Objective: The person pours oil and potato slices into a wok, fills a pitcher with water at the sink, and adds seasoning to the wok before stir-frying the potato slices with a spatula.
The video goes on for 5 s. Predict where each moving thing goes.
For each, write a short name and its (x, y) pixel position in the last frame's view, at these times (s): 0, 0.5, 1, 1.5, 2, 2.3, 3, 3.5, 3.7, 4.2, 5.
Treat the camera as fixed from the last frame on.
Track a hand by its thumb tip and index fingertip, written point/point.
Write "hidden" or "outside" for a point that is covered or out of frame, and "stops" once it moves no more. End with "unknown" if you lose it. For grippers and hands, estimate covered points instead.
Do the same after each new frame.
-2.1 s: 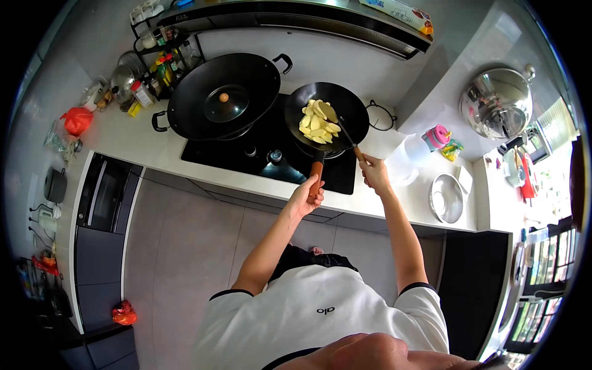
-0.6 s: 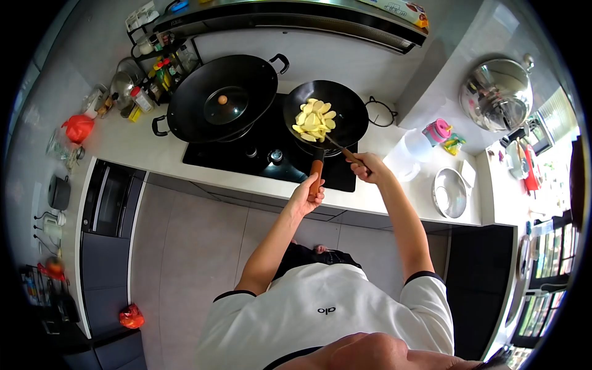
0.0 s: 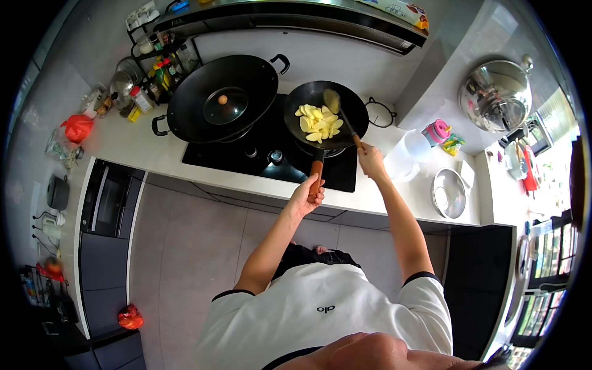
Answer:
metal spatula with wooden handle: (348, 124) (337, 145) (356, 124) (333, 140) (350, 122) (352, 136) (366, 128) (337, 138) (335, 132) (342, 154) (344, 133)
right hand: (362, 148)/(358, 149) (354, 153)/(348, 157) (371, 146)/(369, 152) (356, 152)/(350, 157) (366, 145)/(362, 148) (367, 152)/(368, 160) (377, 149)/(378, 160) (354, 154)/(352, 162) (353, 154)/(351, 158) (363, 176)/(363, 169) (363, 151)/(358, 154)

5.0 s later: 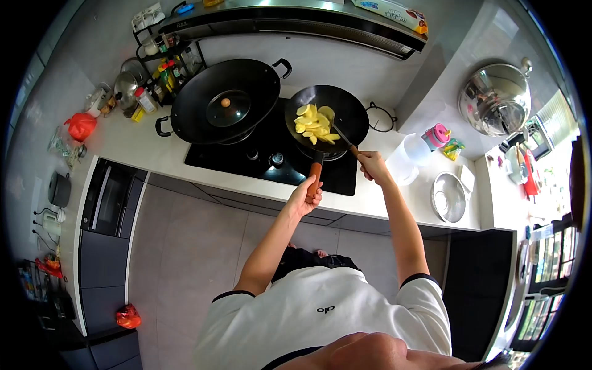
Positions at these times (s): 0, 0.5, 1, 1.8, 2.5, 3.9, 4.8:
metal spatula with wooden handle: (343, 136) (352, 149) (334, 139) (358, 132) (362, 132) (354, 151) (346, 129)
right hand: (362, 154)/(357, 157) (371, 155)/(372, 164) (350, 156)/(345, 163) (371, 158)/(372, 154) (373, 149)/(374, 154) (375, 173)/(370, 160) (353, 149)/(354, 140)

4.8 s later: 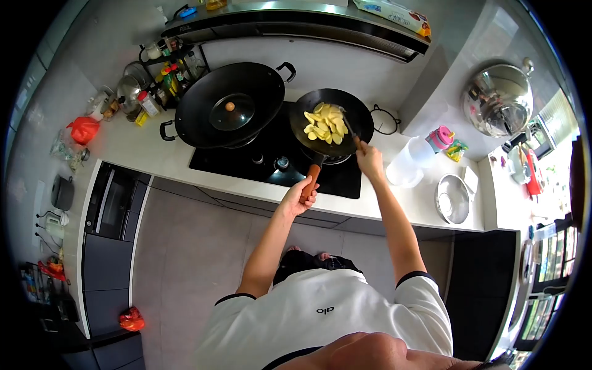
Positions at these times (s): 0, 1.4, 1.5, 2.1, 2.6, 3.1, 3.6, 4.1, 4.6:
metal spatula with wooden handle: (352, 132) (338, 153) stops
white flip-lid seasoning container: (141, 26) (141, 26) (141, 26) (141, 26) (136, 21) (152, 73) (200, 108) (217, 118) (235, 121)
small white seasoning spoon: hidden hidden hidden hidden hidden (153, 68) (200, 101) (218, 121) (244, 115)
left hand: (310, 176)/(317, 187) (227, 144)/(240, 152) (183, 110)/(196, 114) (133, 20)/(133, 27) (126, 19)/(130, 23) (137, 73)/(140, 76) (181, 109)/(184, 117) (199, 119)/(200, 126) (212, 117)/(216, 126)
right hand: (359, 153)/(360, 143) (343, 179)/(350, 175) (344, 176)/(354, 177) (296, 130)/(313, 119) (266, 110)/(275, 97) (165, 75)/(163, 68) (205, 110)/(206, 108) (226, 124)/(225, 124) (258, 120)/(254, 120)

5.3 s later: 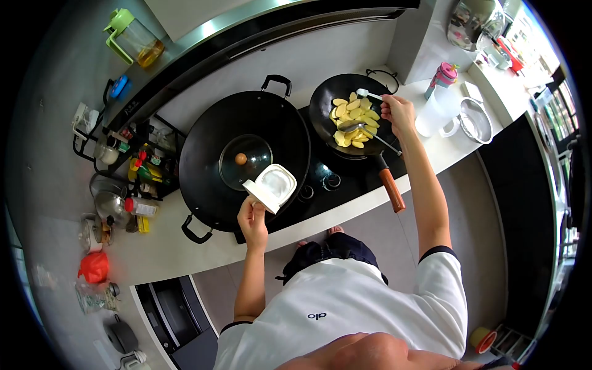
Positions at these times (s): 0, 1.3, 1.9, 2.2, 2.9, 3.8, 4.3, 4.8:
metal spatula with wooden handle: (384, 142) (384, 142) (384, 142) (384, 142) (384, 142) (384, 142) (387, 142) (400, 110)
white flip-lid seasoning container: (275, 185) (269, 191) (265, 196) (242, 196) (75, 183) (82, 124) (77, 138) (77, 138)
small white seasoning spoon: (370, 94) (393, 102) (378, 83) (287, 123) hidden hidden hidden hidden
left hand: (259, 203)/(265, 199) (254, 208)/(261, 209) (249, 211)/(257, 215) (227, 206)/(237, 211) (66, 192)/(72, 194) (69, 139)/(73, 136) (229, 181)/(221, 171) (391, 188)/(398, 189)
right hand: (384, 97)/(381, 98) (406, 100)/(402, 101) (383, 91)/(383, 90) (311, 115)/(305, 117) (193, 143)/(192, 129) (415, 192)/(415, 165) (417, 170)/(413, 157) (429, 131)/(425, 125)

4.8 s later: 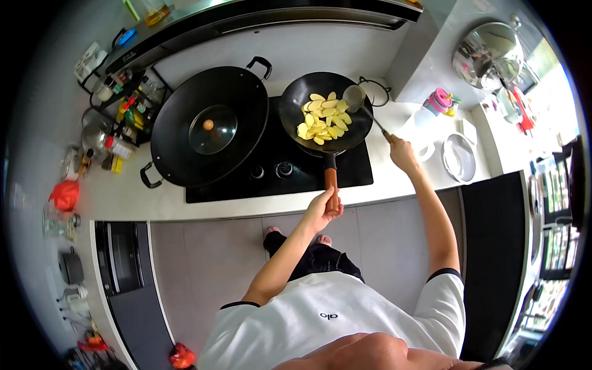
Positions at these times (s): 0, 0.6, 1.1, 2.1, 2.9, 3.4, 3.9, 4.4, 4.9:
metal spatula with wooden handle: (374, 119) (376, 131) (343, 128) (350, 122) (351, 124) (354, 138) (348, 124) (355, 131) (381, 123)
yellow potato slices: (324, 118) (316, 124) (310, 112) (313, 111) (312, 119) (317, 123) (314, 116) (317, 120) (318, 121)
left hand: (330, 187)/(339, 191) (326, 185)/(329, 193) (317, 183)/(319, 192) stops
right hand: (393, 145)/(390, 138) (393, 138)/(408, 144) (362, 149)/(360, 146) (374, 141)/(370, 135) (380, 143)/(375, 136) (375, 145)/(392, 156) (375, 145)/(371, 135) (379, 145)/(377, 146) (402, 140)/(404, 139)

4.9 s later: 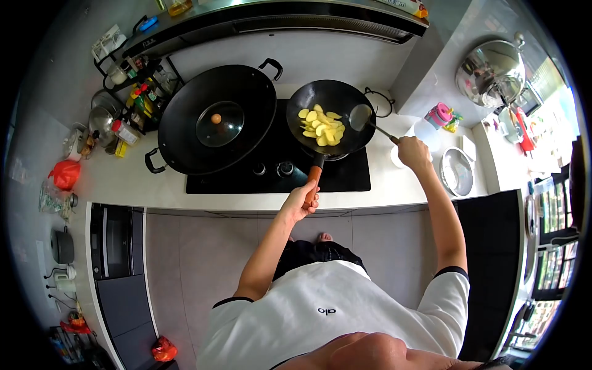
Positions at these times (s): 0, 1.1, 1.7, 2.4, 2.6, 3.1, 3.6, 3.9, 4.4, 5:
metal spatula with wooden handle: (381, 130) (363, 124) (364, 140) (382, 130) (372, 131) (366, 127) (340, 141) (351, 128) (359, 137) (371, 142)
yellow potato slices: (322, 125) (327, 120) (326, 121) (327, 123) (327, 123) (315, 128) (314, 118) (318, 113) (325, 127) (319, 129)
right hand: (400, 146)/(402, 146) (395, 153)/(389, 139) (397, 164)/(388, 152) (409, 157)/(404, 146) (390, 147)/(390, 147) (391, 147)/(391, 145) (357, 149)/(366, 161) (371, 145)/(370, 142) (376, 148)/(374, 146) (387, 148)/(398, 156)

